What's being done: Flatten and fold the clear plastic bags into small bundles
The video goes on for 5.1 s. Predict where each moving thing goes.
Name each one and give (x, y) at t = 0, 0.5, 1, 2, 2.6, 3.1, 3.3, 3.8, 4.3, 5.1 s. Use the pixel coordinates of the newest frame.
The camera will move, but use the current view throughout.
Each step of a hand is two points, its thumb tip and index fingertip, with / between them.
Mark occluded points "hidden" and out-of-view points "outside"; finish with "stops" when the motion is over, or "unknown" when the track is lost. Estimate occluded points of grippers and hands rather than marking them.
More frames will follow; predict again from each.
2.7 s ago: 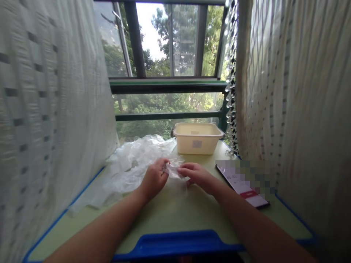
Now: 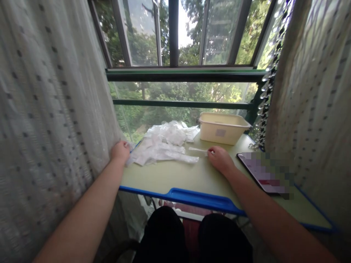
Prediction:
clear plastic bag: (200, 151) (203, 148) (200, 148) (209, 150) (203, 154) (202, 149) (198, 151) (202, 147) (202, 154) (206, 151)
sheer white dotted curtain: (55, 110) (59, 118) (63, 128) (137, 125) stops
right hand: (209, 152)/(208, 153) (210, 150)/(210, 150) (207, 150)/(207, 150) (203, 148)/(206, 147) (207, 147)/(206, 145) (206, 146)/(208, 146) (202, 151)/(202, 151) (208, 144)/(207, 141) (209, 149)/(208, 142) (208, 152)/(205, 145)

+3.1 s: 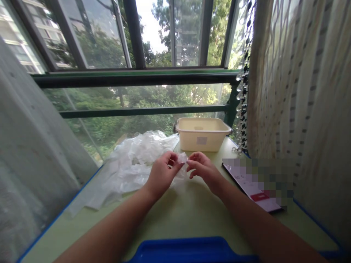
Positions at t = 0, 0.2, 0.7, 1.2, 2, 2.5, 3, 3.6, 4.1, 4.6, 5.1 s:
clear plastic bag: (182, 168) (177, 172) (181, 165) (182, 174) (187, 170) (187, 172) (192, 175) (192, 174) (197, 186) (194, 199) (204, 218)
left hand: (184, 163)/(178, 163) (184, 163)/(176, 157) (181, 160)/(176, 145) (178, 159)/(178, 151) (185, 164)/(179, 149) (169, 154)/(175, 150) (175, 163)/(177, 161) (178, 162)/(175, 161) (175, 178)/(175, 167) (189, 175)/(190, 175) (186, 181)/(181, 170)
right hand: (186, 164)/(189, 162) (181, 172)/(181, 170) (188, 162)/(187, 155) (189, 167)/(188, 156) (188, 173)/(185, 161) (202, 154)/(200, 161) (203, 149)/(201, 158) (200, 152)/(197, 159) (207, 161)/(201, 156) (201, 159)/(197, 155) (198, 169)/(198, 172)

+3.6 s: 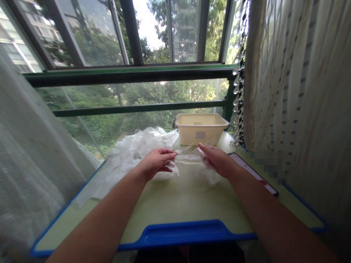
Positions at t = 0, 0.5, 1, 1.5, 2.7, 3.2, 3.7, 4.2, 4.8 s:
clear plastic bag: (191, 165) (197, 176) (193, 188) (203, 205) (199, 187) (203, 191) (203, 191) (198, 184) (198, 182)
left hand: (178, 155)/(175, 154) (175, 168)/(175, 159) (188, 166)/(189, 166) (185, 171)/(181, 162) (179, 170)/(183, 172) (174, 158)/(178, 154) (184, 172)/(189, 166) (183, 173)/(191, 157) (190, 174)/(194, 175)
right hand: (199, 145)/(196, 151) (205, 153)/(200, 148) (199, 151)/(196, 147) (197, 161)/(198, 164) (210, 152)/(202, 146) (201, 163)/(197, 159) (199, 158)/(200, 159) (200, 156)/(195, 147) (211, 158)/(206, 154)

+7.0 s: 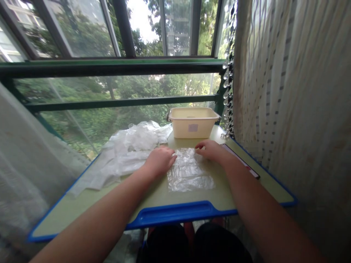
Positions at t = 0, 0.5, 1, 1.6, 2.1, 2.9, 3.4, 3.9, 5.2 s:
clear plastic bag: (189, 170) (189, 173) (189, 165) (190, 165) (189, 165) (186, 164) (186, 165) (186, 171) (195, 166)
left hand: (176, 156)/(173, 157) (179, 159)/(169, 156) (174, 150)/(171, 152) (179, 147)/(178, 146) (179, 149)/(177, 146) (172, 149)/(170, 143) (174, 152)/(171, 142) (175, 152)/(171, 144) (181, 167)/(182, 168)
right hand: (198, 150)/(196, 148) (198, 154)/(196, 153) (197, 145)/(197, 145) (195, 143)/(191, 138) (196, 142)/(192, 139) (196, 150)/(192, 143) (195, 146)/(193, 142) (173, 167)/(179, 156) (198, 165)/(193, 165)

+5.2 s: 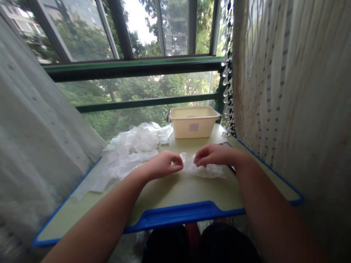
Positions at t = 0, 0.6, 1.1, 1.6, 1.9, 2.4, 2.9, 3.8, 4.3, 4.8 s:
clear plastic bag: (197, 167) (192, 165) (179, 162) (174, 163) (174, 163) (175, 167) (181, 166) stops
left hand: (183, 168)/(184, 169) (186, 167)/(185, 165) (182, 157)/(180, 159) (169, 151)/(170, 151) (168, 159)/(169, 158) (171, 162)/(175, 158) (177, 162)/(182, 156) (171, 166)/(173, 165) (172, 167)/(170, 169) (174, 161)/(167, 170)
right hand: (200, 166)/(195, 165) (190, 164)/(190, 166) (188, 156)/(183, 151) (185, 164)/(181, 160) (181, 161)/(178, 153) (182, 163)/(181, 163) (185, 160)/(183, 161) stops

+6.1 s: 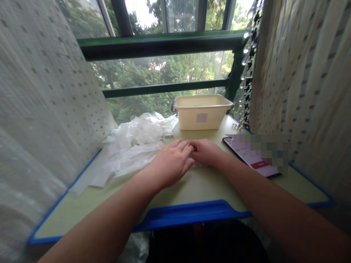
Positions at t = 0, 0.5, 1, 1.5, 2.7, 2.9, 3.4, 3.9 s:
clear plastic bag: (195, 161) (190, 162) (193, 160) (198, 157) (192, 154) (191, 153) (186, 158) (187, 162)
left hand: (192, 161)/(189, 147) (196, 171)/(189, 151) (192, 175)/(184, 153) (200, 166)/(195, 150) (187, 156)/(185, 148) (188, 158)/(186, 150) (172, 153)/(172, 150) (176, 160)/(175, 156)
right hand: (190, 152)/(189, 151) (191, 155)/(187, 141) unknown

